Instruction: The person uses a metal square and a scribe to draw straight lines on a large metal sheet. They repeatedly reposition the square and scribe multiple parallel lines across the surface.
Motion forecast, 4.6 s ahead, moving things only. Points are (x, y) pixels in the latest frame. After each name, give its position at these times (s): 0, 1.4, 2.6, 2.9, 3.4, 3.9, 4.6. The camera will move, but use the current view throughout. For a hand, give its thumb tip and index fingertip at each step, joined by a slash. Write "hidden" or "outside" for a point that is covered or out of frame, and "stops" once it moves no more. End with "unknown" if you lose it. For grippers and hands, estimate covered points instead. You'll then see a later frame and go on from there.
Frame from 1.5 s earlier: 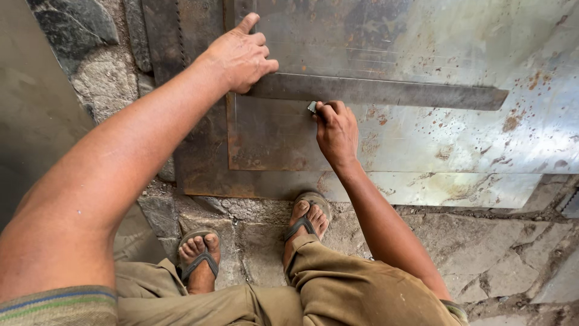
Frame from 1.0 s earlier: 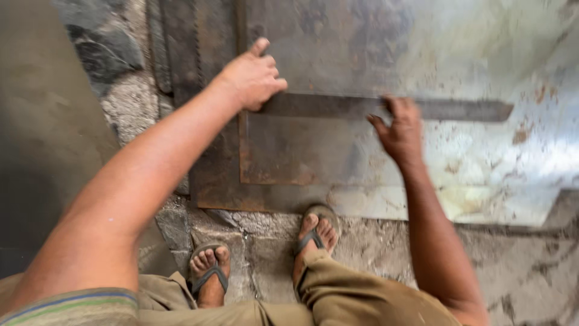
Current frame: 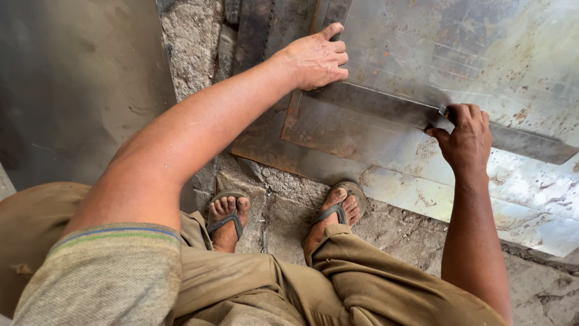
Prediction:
L-shaped metal square: (407, 112) (410, 112) (410, 112) (416, 106) (412, 115) (410, 110) (407, 90)
small metal scribe: (444, 111) (355, 120) (336, 156) (353, 109) (394, 138) (469, 94) (467, 63)
left hand: (329, 72)/(329, 76) (328, 72)/(326, 77) (332, 70)/(329, 73) (330, 70)/(328, 75) (327, 74)/(330, 80) (335, 151)/(327, 125) (341, 141)/(331, 117)
right hand: (425, 133)/(448, 113) (357, 128)/(362, 121) (344, 145)/(340, 143) (357, 117)/(356, 110) (398, 139)/(395, 136) (464, 102)/(468, 77) (468, 71)/(466, 46)

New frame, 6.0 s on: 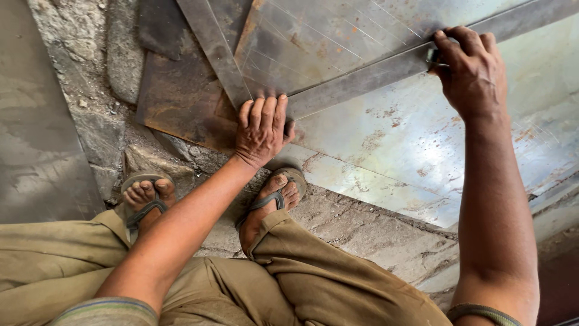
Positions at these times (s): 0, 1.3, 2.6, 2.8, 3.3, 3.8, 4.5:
L-shaped metal square: (366, 79) (346, 86) (369, 89) (368, 89) (370, 87) (396, 71) (366, 91)
small metal scribe: (433, 57) hidden (397, 84) (398, 82) (399, 78) (397, 82) (395, 87)
left hand: (291, 121)/(283, 94) (293, 120)/(284, 95) (300, 132)/(296, 114) stops
right hand: (435, 67)/(439, 37) (361, 81)/(350, 73) (397, 92)/(400, 60) (398, 91)/(402, 58) (398, 89)/(400, 57) (336, 96)/(328, 92) (400, 89)/(409, 49)

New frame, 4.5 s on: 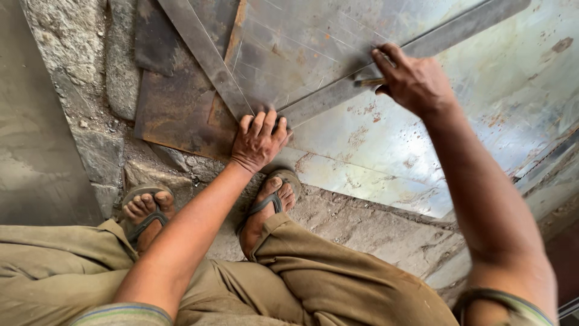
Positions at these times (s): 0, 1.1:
left hand: (288, 131)/(283, 115) (280, 148)/(275, 85)
right hand: (374, 84)/(377, 48) (345, 260)/(344, 253)

